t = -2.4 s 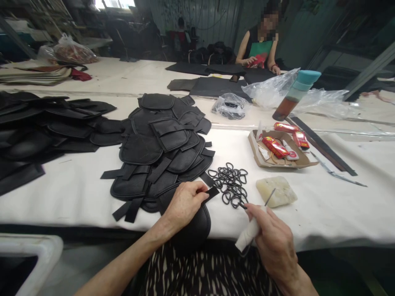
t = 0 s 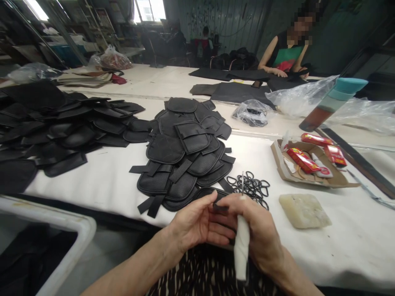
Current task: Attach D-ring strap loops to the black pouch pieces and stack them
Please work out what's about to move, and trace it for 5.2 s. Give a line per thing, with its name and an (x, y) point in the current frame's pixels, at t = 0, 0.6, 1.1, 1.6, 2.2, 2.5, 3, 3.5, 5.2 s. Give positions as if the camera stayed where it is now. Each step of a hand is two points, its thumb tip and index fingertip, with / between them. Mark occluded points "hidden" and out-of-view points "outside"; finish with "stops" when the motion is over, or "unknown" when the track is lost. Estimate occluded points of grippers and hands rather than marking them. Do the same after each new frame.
awl with white wrapped handle: (242, 240) (238, 264) (240, 242) (238, 242) (245, 255) (252, 215) (248, 217) (246, 217) (378, 266)
black pouch piece with strap: (213, 210) (210, 208) (211, 212) (212, 215) (212, 216) (211, 214) (212, 212) (211, 212) (212, 200)
black D-ring: (223, 212) (215, 225) hidden hidden hidden hidden hidden hidden hidden
left hand: (218, 193)/(229, 215) (218, 205)/(226, 216) (212, 213)/(224, 225) (223, 221)/(231, 230) (217, 218)/(227, 225) (214, 214)/(225, 224) (212, 211)/(218, 215) (210, 209)/(219, 216) (213, 203)/(217, 212)
right hand: (230, 211)/(225, 219) (227, 234)/(221, 243) (225, 223)/(229, 226) (225, 225)/(230, 230) (233, 226)/(237, 228) (228, 204)/(238, 205) (224, 202)/(234, 203) (223, 203)/(232, 203) (353, 258)/(323, 227)

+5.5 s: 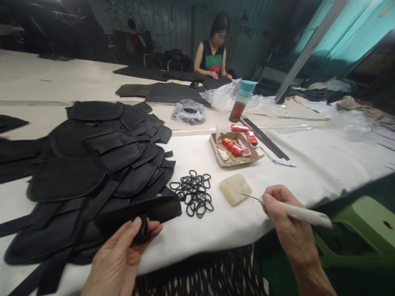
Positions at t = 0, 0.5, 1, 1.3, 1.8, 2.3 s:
awl with white wrapped handle: (295, 212) (269, 201) (276, 211) (220, 219) (195, 218) (185, 230)
black pouch piece with strap: (139, 215) (138, 212) (141, 216) (137, 222) (133, 224) (133, 226)
black D-ring: (145, 229) (143, 224) (146, 228) (143, 232) (138, 237) (137, 238)
left hand: (140, 220)/(143, 222) (141, 218)/(142, 218) (140, 223)/(142, 221) (139, 225)/(142, 226) (134, 230)/(142, 228) (134, 227)/(140, 229)
right hand: (263, 193)/(263, 203) (247, 188)/(253, 201) (251, 201)/(254, 206) (195, 214)/(198, 218) (169, 216)/(173, 222) (157, 233)/(162, 233)

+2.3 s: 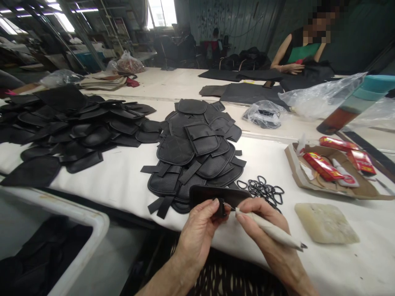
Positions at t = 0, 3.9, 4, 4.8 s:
awl with white wrapped handle: (268, 228) (305, 256) (324, 258) (265, 230)
black pouch piece with strap: (175, 150) (182, 156) (178, 150) (230, 233)
left hand: (221, 200)/(223, 204) (168, 174)/(173, 173) (162, 162)/(163, 159) (243, 210)/(247, 211)
right hand: (239, 216)/(242, 218) (278, 240)/(277, 234) (286, 233)/(286, 229) (267, 215)/(258, 210)

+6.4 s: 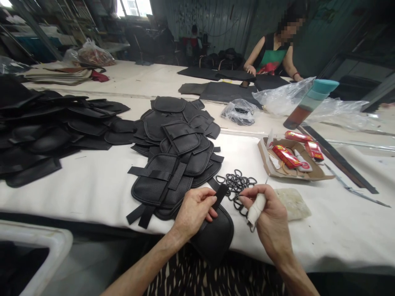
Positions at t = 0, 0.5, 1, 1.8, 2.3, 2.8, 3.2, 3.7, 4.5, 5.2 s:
awl with white wrapped handle: (257, 207) (242, 194) (247, 194) (252, 198) (250, 195) (246, 197) (238, 199) (240, 203) (213, 261) (225, 245)
black pouch piece with strap: (213, 232) (212, 229) (212, 228) (209, 230) (209, 229) (207, 228) (209, 230) (215, 228) (204, 208) (203, 208)
black D-ring: (238, 200) (227, 187) (227, 190) (228, 203) (228, 200) (225, 208) (218, 199) (216, 195) (212, 208) (207, 222)
left hand: (216, 197)/(219, 196) (215, 197)/(220, 193) (215, 200)/(221, 198) (216, 207)/(220, 208) (217, 206)/(221, 208) (214, 205)/(224, 211) (217, 202)/(222, 204) (218, 196)/(219, 199) (210, 206)/(212, 213) (209, 205)/(215, 211)
right hand: (242, 195)/(245, 194) (230, 185)/(233, 186) (232, 188)/(236, 188) (230, 201)/(237, 194) (228, 196)/(237, 191) (228, 203)/(234, 197) (221, 199)/(230, 195) (221, 197)/(233, 196) (209, 238)/(208, 262) (215, 228)/(217, 230)

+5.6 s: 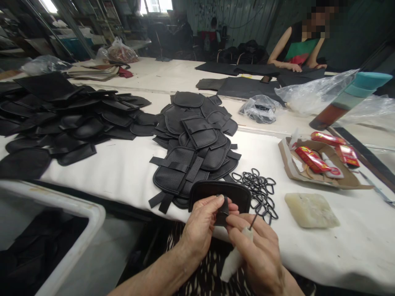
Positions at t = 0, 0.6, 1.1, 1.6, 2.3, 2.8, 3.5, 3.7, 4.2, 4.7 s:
awl with white wrapped handle: (237, 254) (243, 246) (238, 233) (249, 239) (250, 224) (265, 214) (237, 197) (231, 200) (238, 204) (247, 200)
black pouch piece with strap: (220, 199) (218, 194) (218, 193) (216, 191) (213, 187) (219, 191) (211, 200) (210, 201) (213, 204) (221, 207)
black D-ring: (223, 213) (219, 211) (219, 211) (220, 205) (225, 204) (237, 188) (226, 174) (221, 176) (219, 185) (220, 184)
left hand: (225, 194)/(231, 201) (222, 190)/(231, 197) (222, 191)/(231, 195) (221, 189)/(228, 193) (209, 193)/(218, 185) (218, 183)/(224, 181) (223, 179)/(228, 185) (223, 179)/(225, 189) (222, 183)/(225, 182) (218, 190)/(217, 184)
right hand: (236, 229)/(224, 237) (232, 219)/(227, 226) (229, 211)/(232, 215) (239, 216)/(239, 217) (234, 204)/(241, 207) (246, 192)/(254, 196) (236, 184)/(228, 184) (232, 188)/(222, 190) (229, 188)/(230, 186) (230, 185)/(237, 185)

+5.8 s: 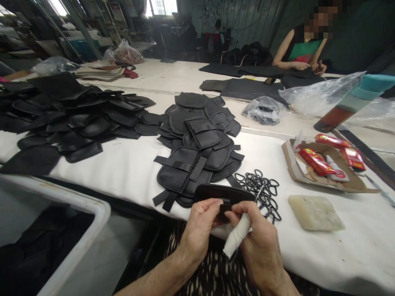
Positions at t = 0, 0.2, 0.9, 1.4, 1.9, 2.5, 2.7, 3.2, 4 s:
awl with white wrapped handle: (238, 234) (239, 232) (240, 231) (264, 236) (244, 212) (257, 213) (252, 213) (238, 207) (263, 200)
black pouch piece with strap: (225, 201) (224, 201) (223, 204) (226, 203) (225, 200) (225, 199) (225, 200) (221, 197) (225, 192)
left hand: (225, 200)/(229, 212) (220, 203)/(223, 207) (226, 206)/(229, 216) (224, 201)/(231, 212) (226, 202)/(231, 212) (223, 200)/(229, 212) (223, 200)/(230, 211) (222, 202)/(230, 207) (224, 193)/(227, 202)
right hand: (233, 214)/(233, 216) (232, 212)/(233, 217) (233, 212)/(236, 219) (251, 212)/(258, 212) (238, 203)/(244, 194) (240, 197)/(250, 197) (236, 200)/(246, 198) (238, 204)/(240, 193) (241, 188)/(251, 184)

